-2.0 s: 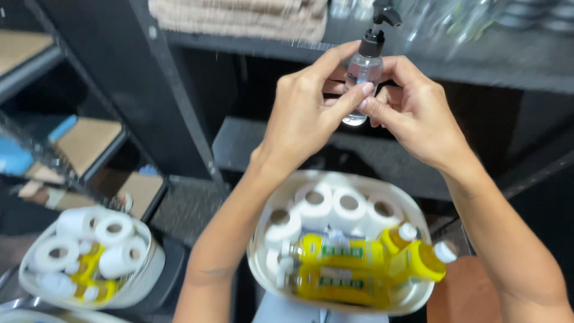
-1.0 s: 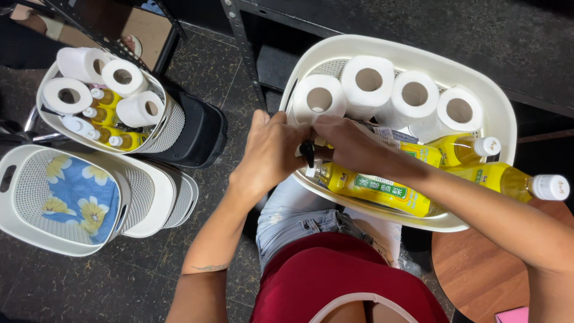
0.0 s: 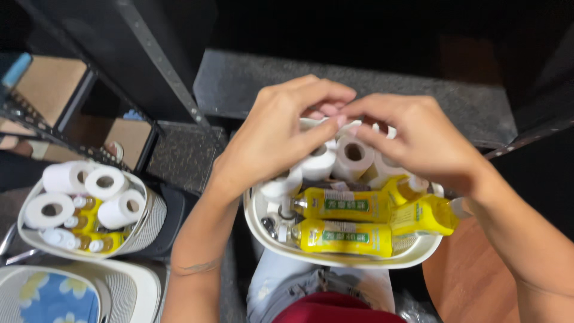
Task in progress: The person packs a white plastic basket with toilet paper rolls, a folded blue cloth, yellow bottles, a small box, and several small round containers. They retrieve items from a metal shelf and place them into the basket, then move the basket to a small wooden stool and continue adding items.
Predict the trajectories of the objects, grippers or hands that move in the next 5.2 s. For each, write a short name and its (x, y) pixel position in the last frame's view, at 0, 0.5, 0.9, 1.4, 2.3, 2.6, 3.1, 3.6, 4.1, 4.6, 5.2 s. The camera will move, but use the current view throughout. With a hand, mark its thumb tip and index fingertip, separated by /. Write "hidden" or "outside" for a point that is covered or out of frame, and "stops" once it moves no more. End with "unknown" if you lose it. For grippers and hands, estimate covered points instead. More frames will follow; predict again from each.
small clear pump bottle: hidden hidden outside outside (367, 52) (297, 167) (264, 207) (263, 218) stops
left hand: (344, 127)/(354, 106) outside outside outside (372, 25)/(354, 12) (296, 164)/(287, 143) (257, 221)/(251, 189) (254, 232)/(253, 190) (266, 195)/(267, 165) (435, 5)/outside outside
right hand: (352, 136)/(339, 123) outside outside outside outside (298, 155)/(306, 120) (264, 210)/(258, 200) (268, 219)/(256, 210) (292, 181)/(272, 177) outside outside

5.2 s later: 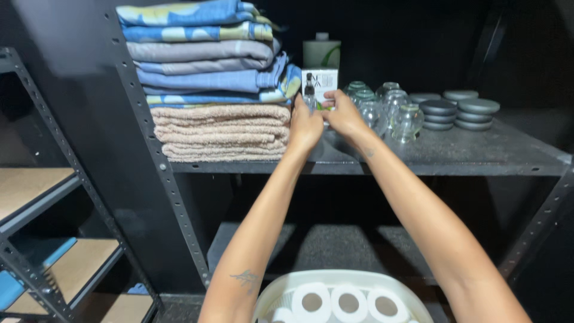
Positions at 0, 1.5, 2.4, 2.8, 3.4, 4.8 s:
small clear pump bottle: (310, 102) (338, 221) outside outside outside hidden
white tea box with mint leaves: (321, 93) hidden hidden hidden hidden (327, 108)
right hand: (313, 113)/(320, 91) (352, 208)/(360, 212) outside outside outside (361, 93)/(362, 79)

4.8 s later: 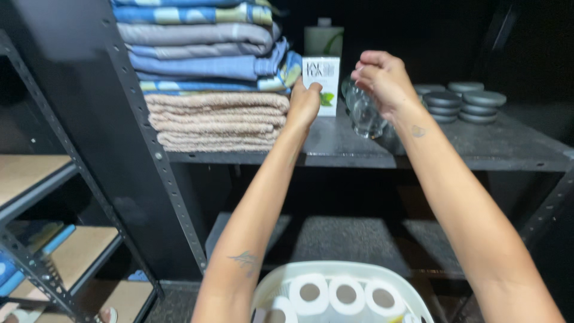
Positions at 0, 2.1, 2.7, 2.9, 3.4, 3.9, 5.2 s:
white tea box with mint leaves: (320, 87) (343, 248) (272, 314) (272, 317) (271, 315) (276, 313) (276, 313)
white and green bottle: (324, 45) hidden hidden hidden hidden hidden (331, 71)
right hand: (356, 71)/(358, 57) (370, 265)/(367, 243) outside/(290, 321) outside (297, 317)/(290, 309) (363, 217)/(342, 199) (331, 66)/(348, 66)

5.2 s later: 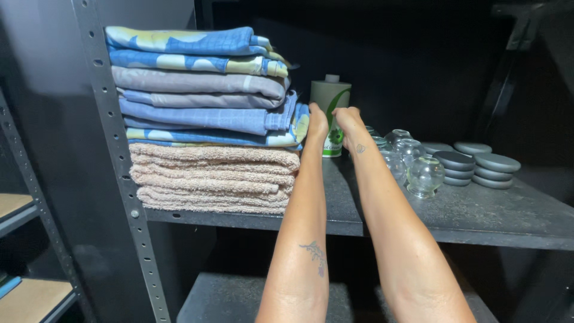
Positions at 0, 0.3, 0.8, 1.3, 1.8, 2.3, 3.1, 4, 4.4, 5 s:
white and green bottle: (330, 117) (328, 118) (353, 181) (347, 271) outside outside outside outside stops
right hand: (330, 112)/(345, 114) (330, 120)/(337, 118) (341, 161)/(348, 157) unknown

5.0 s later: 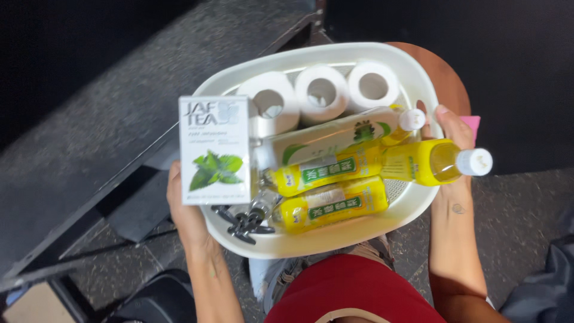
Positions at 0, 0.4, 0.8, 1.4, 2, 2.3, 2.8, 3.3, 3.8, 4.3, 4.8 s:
white plastic basket with supplies: (318, 151) (413, 119) (424, 87) (473, 14) (471, 17) (468, 14) (445, 52) stops
left hand: (195, 173)/(196, 180) (325, 84)/(327, 93) (370, 42)/(371, 50) outside outside outside (381, 22)/(375, 13) outside outside outside outside
right hand: (440, 112)/(433, 120) (535, 122)/(526, 126) (513, 94)/(501, 100) (557, 16)/(547, 23) (552, 8)/(541, 18) (547, 8)/(539, 16) (553, 29)/(554, 30) outside outside outside outside

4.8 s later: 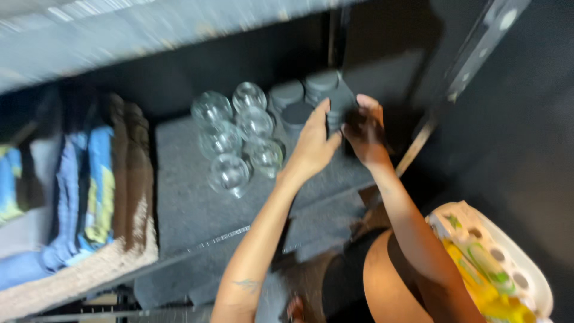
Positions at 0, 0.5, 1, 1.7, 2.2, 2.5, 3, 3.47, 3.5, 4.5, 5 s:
round dark gray disc: (342, 103) (334, 108) (332, 110) (447, 244) (481, 268) (483, 263) (480, 256) (465, 249) (465, 249) hidden hidden
left hand: (337, 140)/(327, 107) (334, 130)/(321, 104) (341, 134)/(322, 102) (429, 260)/(435, 229) (472, 277)/(461, 259) (471, 272)/(460, 254) (472, 267)/(460, 251) (416, 269)/(422, 260) (410, 267)/(417, 259) (331, 135)/(314, 114) (332, 135)/(316, 118)
right hand: (343, 128)/(360, 102) (329, 129)/(348, 101) (335, 132)/(355, 100) (428, 271)/(455, 248) (470, 274)/(483, 268) (475, 270)/(485, 263) (479, 269)/(487, 264) (446, 269)/(442, 263) (440, 267)/(436, 260) (333, 106)/(332, 95) (335, 109)/(338, 100)

